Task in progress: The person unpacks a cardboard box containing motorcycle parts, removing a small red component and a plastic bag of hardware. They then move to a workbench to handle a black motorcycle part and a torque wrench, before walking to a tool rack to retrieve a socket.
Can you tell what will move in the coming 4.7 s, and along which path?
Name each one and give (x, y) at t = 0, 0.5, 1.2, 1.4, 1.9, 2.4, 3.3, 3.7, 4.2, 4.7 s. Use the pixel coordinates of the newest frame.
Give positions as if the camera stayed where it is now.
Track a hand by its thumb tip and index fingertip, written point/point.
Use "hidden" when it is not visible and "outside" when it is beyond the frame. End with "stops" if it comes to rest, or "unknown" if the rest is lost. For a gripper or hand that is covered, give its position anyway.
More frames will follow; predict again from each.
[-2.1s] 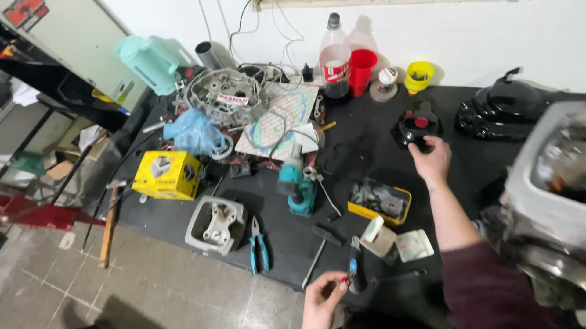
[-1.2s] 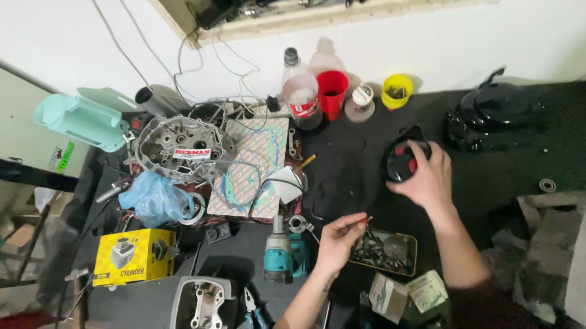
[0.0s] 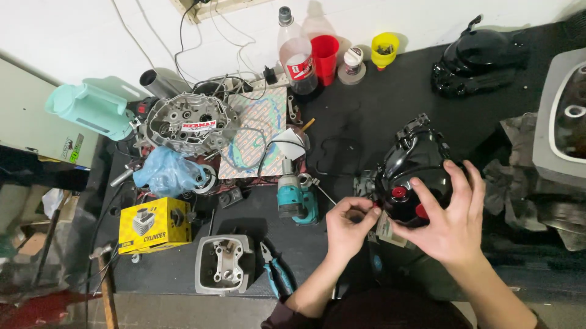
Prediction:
black engine cover with red caps: (414, 177) (418, 198) (426, 227) (437, 238) (455, 246) (433, 217) (422, 211) (414, 200) (408, 200) (399, 197)
small red-headed bolt: (378, 209) (376, 234) (376, 249) (379, 252) (383, 257) (370, 243) (359, 230) (361, 229) (366, 229) (372, 229)
left hand: (376, 210)/(370, 205) (379, 238)/(368, 231) (378, 253)/(367, 245) (381, 254)/(368, 248) (386, 262)/(374, 255) (361, 252)/(361, 245) (350, 226)/(358, 233) (361, 229)/(370, 240) (366, 238)/(371, 238) (374, 234)/(366, 223)
right hand: (397, 213)/(414, 179) (391, 237)/(432, 215) (391, 247)/(433, 257) (396, 254)/(449, 256) (471, 279)/(426, 226) (397, 247)/(455, 242) (393, 247)/(443, 227) (391, 237)/(431, 212) (390, 236)/(425, 207) (385, 236)/(415, 203)

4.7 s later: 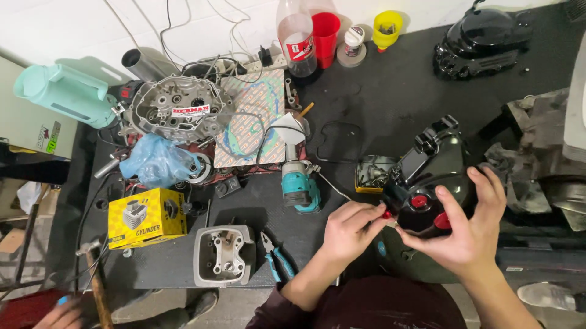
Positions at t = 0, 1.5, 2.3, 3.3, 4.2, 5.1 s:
black engine cover with red caps: (429, 181) (467, 162) (429, 109) (504, 148) hidden hidden
small red-headed bolt: (387, 216) hidden (368, 198) (499, 283) outside outside
left hand: (390, 220)/(381, 210) (360, 212)/(361, 207) (367, 202)/(364, 193) (479, 277)/(485, 269) outside outside
right hand: (403, 222)/(440, 187) (444, 191)/(481, 142) (413, 140)/(430, 101) (523, 317)/(523, 307) outside outside

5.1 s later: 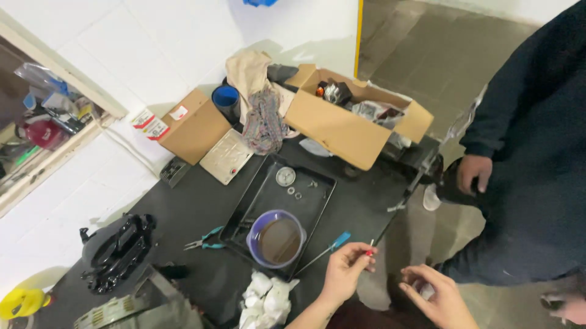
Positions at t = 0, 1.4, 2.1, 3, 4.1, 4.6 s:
small red-headed bolt: (370, 251) (384, 113) hidden hidden hidden hidden
clear plastic bag of red hardware: (385, 115) (386, 86) (378, 78) (383, 85) (386, 76) (386, 76)
left hand: (367, 256)/(372, 249) (385, 114)/(382, 111) (391, 91)/(391, 90) (379, 108)/(376, 111) (376, 94)/(373, 93) (374, 93)/(371, 91)
right hand: (404, 287)/(406, 273) (393, 95)/(375, 102) (376, 81)/(368, 78) (410, 79)/(403, 81) (416, 75)/(410, 74) (418, 79)/(414, 74)

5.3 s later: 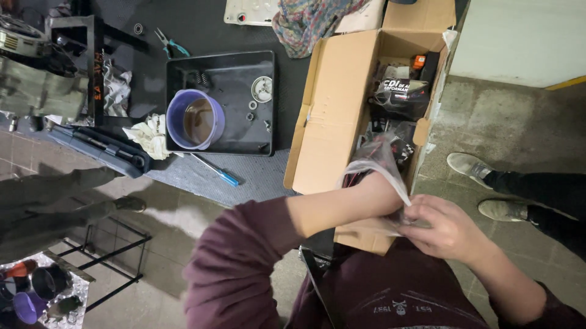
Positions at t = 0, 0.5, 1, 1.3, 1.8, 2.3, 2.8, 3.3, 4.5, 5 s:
clear plastic bag of red hardware: (375, 190) (375, 188) (374, 187) (384, 186) (382, 190) (379, 190) (389, 189) (360, 168) (250, 179) (247, 179)
clear plastic bag with dark parts: (399, 146) (399, 146) (399, 146) (399, 146) (399, 146) (399, 146) (399, 146) (402, 155) (404, 175) (409, 173)
left hand: (395, 201)/(392, 199) (400, 193)/(395, 185) (397, 195)/(393, 193) (392, 192)/(388, 189) (387, 192)/(384, 189) (392, 185)/(390, 185) (380, 225)/(388, 160) (324, 170)/(339, 164) (227, 198)/(229, 201) (229, 198)/(228, 202)
right hand: (409, 234)/(402, 229) (409, 234)/(403, 229) (410, 239)/(405, 234) (415, 230)/(413, 224) (412, 232)/(411, 227) (413, 235)/(409, 229) (407, 195)/(412, 195) (417, 164)/(413, 149) (434, 183)/(405, 177) (434, 185)/(421, 182)

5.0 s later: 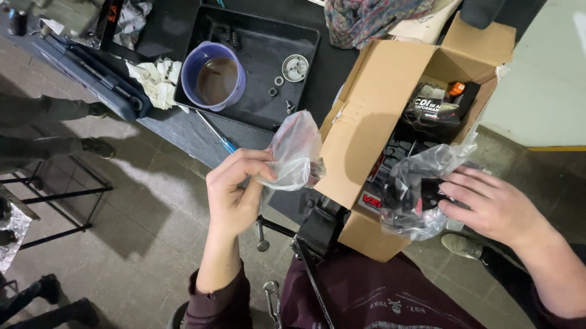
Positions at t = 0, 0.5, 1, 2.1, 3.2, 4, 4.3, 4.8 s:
clear plastic bag of red hardware: (293, 155) (296, 159) (300, 160) (449, 125) hidden hidden hidden hidden
clear plastic bag with dark parts: (423, 192) (392, 187) (390, 181) (390, 181) (390, 181) hidden hidden hidden
left hand: (267, 170)/(269, 174) (264, 172)/(269, 176) (271, 174)/(273, 179) (407, 131)/(423, 121) outside outside outside outside
right hand: (456, 209)/(446, 203) (427, 199)/(398, 181) (431, 132)/(437, 88) (449, 219)/(460, 202) (372, 278)/(362, 268) outside outside (78, 303)/(72, 298)

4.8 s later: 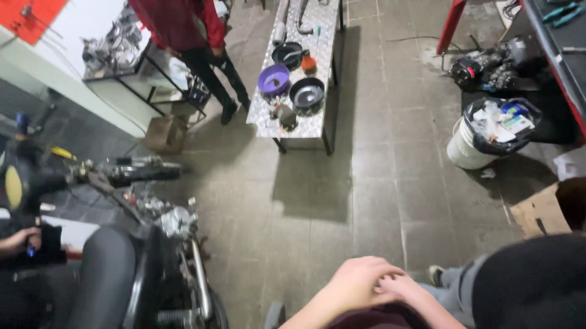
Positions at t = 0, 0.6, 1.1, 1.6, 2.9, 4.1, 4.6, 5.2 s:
left hand: (398, 298)/(401, 276) (410, 217)/(464, 234) (490, 158)/(515, 165) (583, 82)/outside outside outside outside outside
right hand: (367, 292)/(362, 275) (395, 151)/(400, 146) (548, 105)/(543, 106) outside outside outside outside outside

